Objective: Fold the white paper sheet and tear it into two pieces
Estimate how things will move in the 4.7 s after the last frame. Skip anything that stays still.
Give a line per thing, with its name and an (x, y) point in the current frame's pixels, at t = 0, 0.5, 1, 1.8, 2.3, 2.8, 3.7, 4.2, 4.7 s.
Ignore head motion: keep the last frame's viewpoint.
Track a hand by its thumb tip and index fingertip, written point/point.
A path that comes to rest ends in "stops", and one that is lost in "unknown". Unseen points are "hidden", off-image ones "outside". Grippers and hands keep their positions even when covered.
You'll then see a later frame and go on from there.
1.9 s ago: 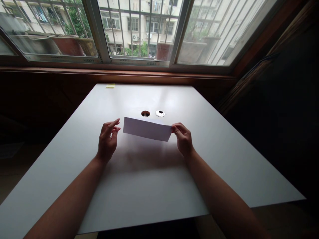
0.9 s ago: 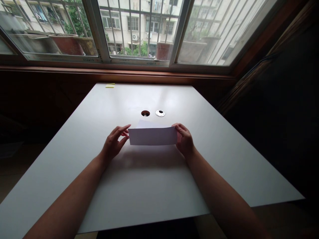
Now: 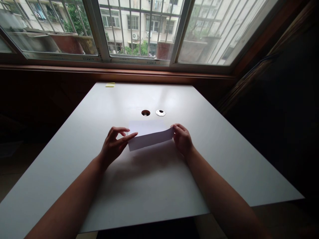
white paper sheet: (151, 135) (150, 137) (144, 133) (141, 130) (146, 130) (147, 132) (146, 129) stops
left hand: (129, 139)/(136, 134) (130, 139)/(135, 137) (126, 136)/(129, 132) (124, 133)/(126, 130) (127, 134)/(126, 138) (128, 133)/(126, 129) (135, 140)/(134, 134) (138, 145)/(136, 139) (139, 144)/(141, 142)
right hand: (175, 126)/(174, 129) (173, 126)/(172, 129) (169, 130)/(166, 125) (165, 134)/(161, 128) (165, 132)/(163, 134) (167, 130)/(168, 128) (157, 137)/(155, 130) (148, 143)/(146, 141) (148, 144)/(146, 142)

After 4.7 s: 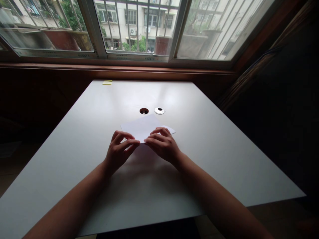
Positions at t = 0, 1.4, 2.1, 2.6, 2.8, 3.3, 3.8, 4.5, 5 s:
white paper sheet: (144, 129) (152, 129) (151, 129) (151, 129) (148, 129) (143, 127) (140, 128) (130, 127) (130, 127)
left hand: (138, 144)/(140, 142) (134, 144)/(136, 143) (138, 146)/(141, 144) (138, 146)/(143, 144) (135, 143)/(139, 141) (127, 135)/(129, 135) (134, 140)/(138, 139) stops
right hand: (148, 144)/(145, 142) (151, 144)/(148, 144) (148, 145)/(146, 145) (149, 145)/(146, 145) (151, 143)/(149, 143) (160, 137)/(158, 138) (154, 140)/(152, 141) (160, 137)/(157, 138) (156, 139)/(154, 136)

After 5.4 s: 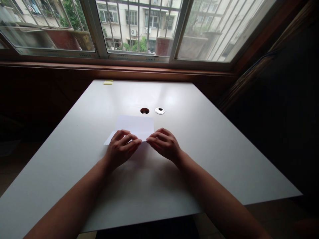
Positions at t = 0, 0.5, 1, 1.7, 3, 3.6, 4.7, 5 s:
white paper sheet: (133, 129) (130, 130) (128, 130) (126, 129) (146, 125) (149, 126) (143, 127) (143, 128)
left hand: (138, 143)/(142, 141) (138, 145)/(143, 144) (138, 145)/(142, 144) (137, 142)/(140, 141) (128, 136)/(130, 136) (118, 128)/(121, 128) (122, 134)/(122, 126) (119, 133)/(120, 126)
right hand: (150, 143)/(147, 142) (147, 145)/(144, 144) (149, 145)/(146, 145) (154, 141)/(151, 140) (172, 128)/(170, 127) (175, 129)/(173, 130) (157, 144)/(155, 129) (158, 144)/(156, 129)

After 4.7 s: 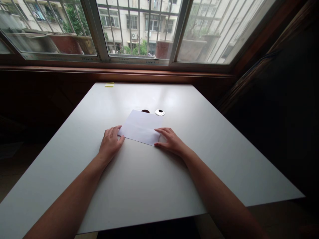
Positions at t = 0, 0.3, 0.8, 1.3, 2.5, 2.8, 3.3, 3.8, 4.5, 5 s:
white paper sheet: (142, 128) (142, 129) (141, 130) (141, 131) (135, 144) (136, 150) (137, 161) stops
left hand: (122, 136)/(122, 127) (119, 134)/(120, 127) (120, 131)/(116, 124) (128, 138)/(125, 125) (160, 177)/(165, 163) (144, 149)/(151, 141) (141, 139)/(144, 133) (139, 137)/(144, 130) stops
right hand: (156, 145)/(154, 130) (157, 145)/(155, 130) (158, 145)/(156, 130) (161, 138)/(162, 121) (165, 131)/(165, 124) (164, 133)/(163, 124) (159, 129)/(156, 125) (158, 127)/(155, 126) stops

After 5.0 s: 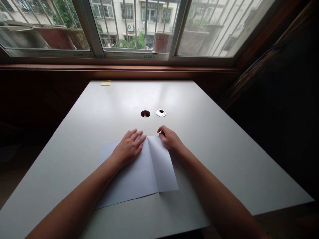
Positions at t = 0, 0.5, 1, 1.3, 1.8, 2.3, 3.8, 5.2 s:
white paper sheet: (139, 169) (139, 170) (138, 169) (137, 169) (137, 169) (135, 164) (135, 164) (128, 160)
left hand: (142, 144)/(146, 136) (141, 145)/(146, 137) (142, 148)/(146, 140) (141, 147)/(146, 139) (139, 147)/(146, 143) (143, 148)/(146, 139) (143, 149)/(147, 141) (138, 148)/(144, 142)

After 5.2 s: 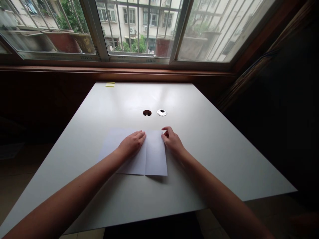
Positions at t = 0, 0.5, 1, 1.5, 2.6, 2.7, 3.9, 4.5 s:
left hand: (142, 141)/(147, 136) (145, 144)/(148, 135) (145, 143)/(148, 135) (143, 145)/(147, 139) (143, 145)/(146, 140) (142, 146)/(146, 141) (142, 147)/(145, 142) (143, 152)/(144, 141)
right hand: (164, 135)/(162, 131) (163, 134)/(161, 130) (164, 137)/(162, 131) (163, 139)/(162, 132) (163, 144)/(164, 137) (163, 145)/(163, 138) (163, 150)/(163, 142) (164, 149)/(163, 142)

